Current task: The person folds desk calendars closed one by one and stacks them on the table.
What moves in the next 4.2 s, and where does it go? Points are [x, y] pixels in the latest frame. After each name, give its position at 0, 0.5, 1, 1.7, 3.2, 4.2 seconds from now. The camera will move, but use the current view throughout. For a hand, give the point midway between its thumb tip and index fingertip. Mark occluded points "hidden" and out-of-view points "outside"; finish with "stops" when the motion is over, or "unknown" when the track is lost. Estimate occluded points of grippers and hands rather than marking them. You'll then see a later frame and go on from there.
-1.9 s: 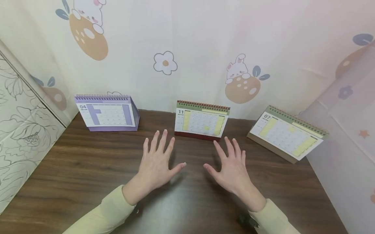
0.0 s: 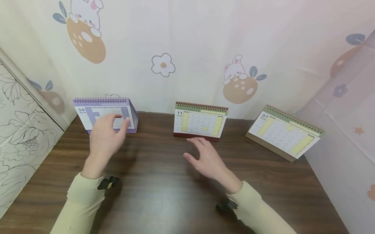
left hand: [129, 117] [94, 112] [79, 110] [75, 103] [80, 101] [83, 101]
right hand: [191, 147] [176, 138] [167, 130] [154, 121] [130, 107] [133, 106]

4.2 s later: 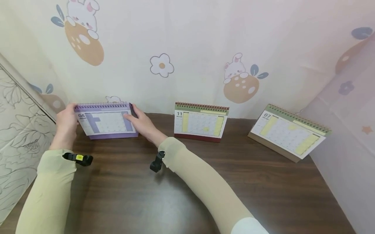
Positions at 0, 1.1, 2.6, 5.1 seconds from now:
right hand: [133, 107] [131, 104] [129, 103] [127, 115]

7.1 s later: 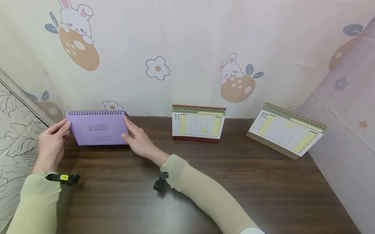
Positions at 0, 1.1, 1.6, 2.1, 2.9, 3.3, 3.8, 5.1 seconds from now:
purple desk calendar: [99, 128] [101, 129] [101, 130] [101, 130] [107, 136] [114, 139] [126, 144] [173, 154]
left hand: [72, 121] [75, 118] [74, 119] [73, 119] [76, 125] [82, 129] [96, 133] [144, 145]
right hand: [127, 125] [130, 126] [131, 126] [132, 128] [139, 132] [148, 134] [163, 140] [209, 153]

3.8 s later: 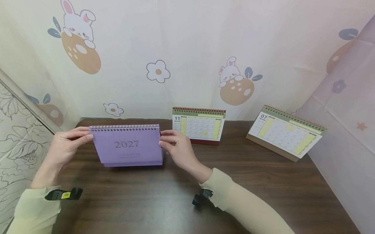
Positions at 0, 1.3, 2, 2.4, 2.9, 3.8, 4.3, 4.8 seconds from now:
purple desk calendar: [127, 146] [174, 156] [190, 161] [192, 163] stops
left hand: [97, 135] [145, 147] [163, 151] [166, 153] [166, 155] [162, 152] [162, 154] [165, 162]
right hand: [163, 142] [210, 154] [226, 159] [227, 161] [227, 162] [232, 161] [232, 158] [228, 165]

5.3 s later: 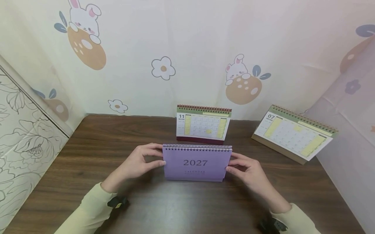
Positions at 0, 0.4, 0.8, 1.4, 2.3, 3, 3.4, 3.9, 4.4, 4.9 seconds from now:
purple desk calendar: [196, 163] [196, 163] [196, 163] [197, 162] [197, 164] [196, 167] [196, 170] [196, 173] [196, 176] [195, 179]

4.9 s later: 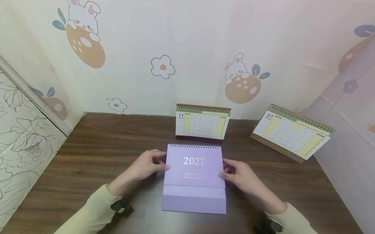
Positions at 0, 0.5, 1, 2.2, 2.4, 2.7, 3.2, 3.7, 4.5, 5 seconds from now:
left hand: [173, 162] [173, 164] [174, 164] [175, 166] [179, 169] [183, 176] [184, 186] [183, 190] [184, 190] [182, 180]
right hand: [226, 168] [224, 170] [225, 170] [223, 173] [221, 176] [218, 181] [215, 188] [214, 193] [214, 194] [218, 184]

